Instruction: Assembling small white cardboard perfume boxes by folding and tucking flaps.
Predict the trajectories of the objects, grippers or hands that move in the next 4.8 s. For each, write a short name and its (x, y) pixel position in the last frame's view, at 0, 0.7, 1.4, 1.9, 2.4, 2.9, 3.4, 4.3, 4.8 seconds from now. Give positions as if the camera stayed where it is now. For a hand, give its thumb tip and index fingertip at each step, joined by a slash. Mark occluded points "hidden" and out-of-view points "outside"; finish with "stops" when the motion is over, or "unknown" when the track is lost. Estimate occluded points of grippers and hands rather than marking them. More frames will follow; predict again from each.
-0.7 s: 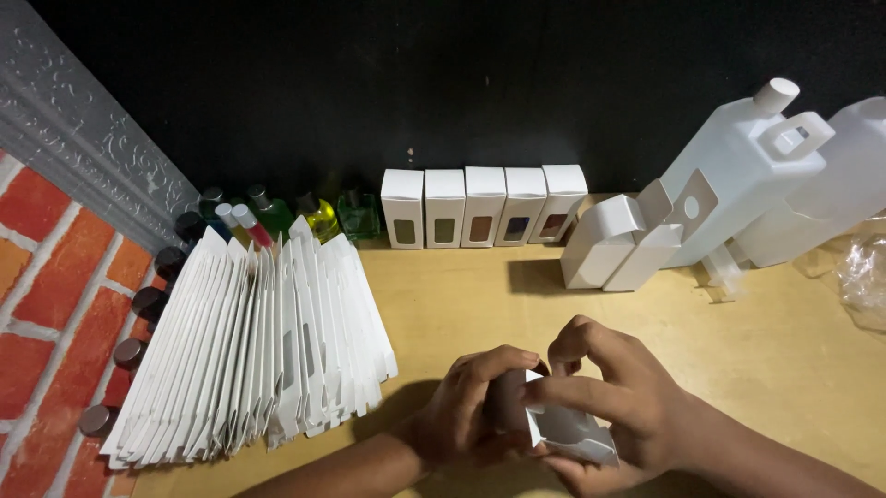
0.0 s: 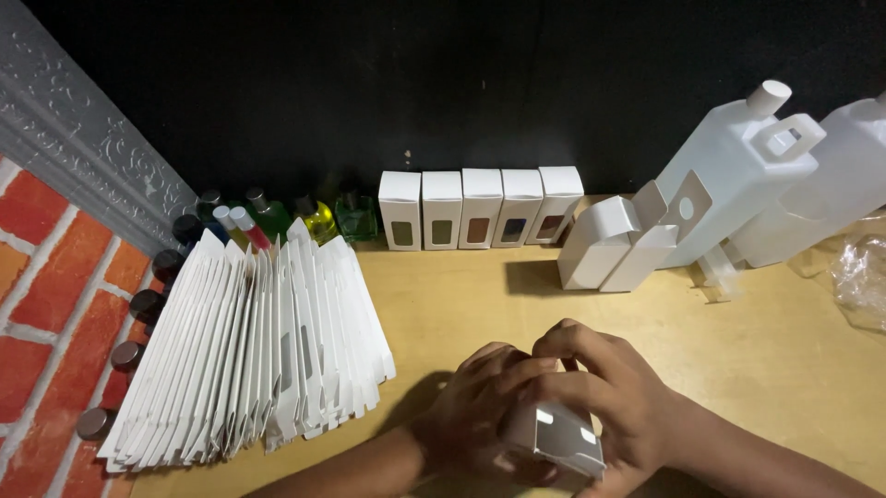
small white cardboard box: (556, 432) (535, 441) (545, 432) (551, 430) (532, 404) (529, 416) (529, 408) (493, 378) (491, 371)
left hand: (555, 472)/(549, 364) (548, 462)/(533, 381) (531, 388)/(533, 386) (551, 428)/(543, 397) (524, 414)/(517, 415) (519, 428)/(526, 372) (512, 422)/(510, 367) (526, 401)/(490, 375) (507, 372)/(480, 358)
right hand: outside/(532, 393) (581, 492)/(534, 413) (566, 414)/(552, 397) (559, 429)/(556, 389) (550, 400)/(527, 362) (533, 427)/(512, 362) (535, 414)/(516, 359) (518, 383)/(479, 341) (492, 418)/(534, 356)

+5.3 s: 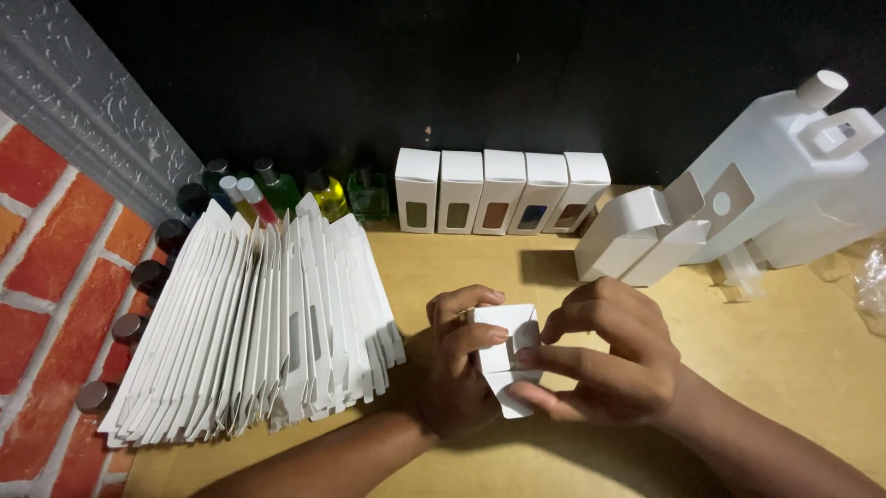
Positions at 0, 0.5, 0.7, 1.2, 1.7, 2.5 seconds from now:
left hand: (522, 355)/(495, 337) (521, 360)/(497, 342) (532, 367)/(498, 349) (532, 374)/(496, 346) (525, 366)/(500, 341) (558, 395)/(507, 327)
right hand: (510, 388)/(528, 350) (517, 388)/(528, 324) (520, 391)/(525, 337) (518, 394)/(520, 340) (522, 387)/(527, 345) (542, 384)/(548, 336)

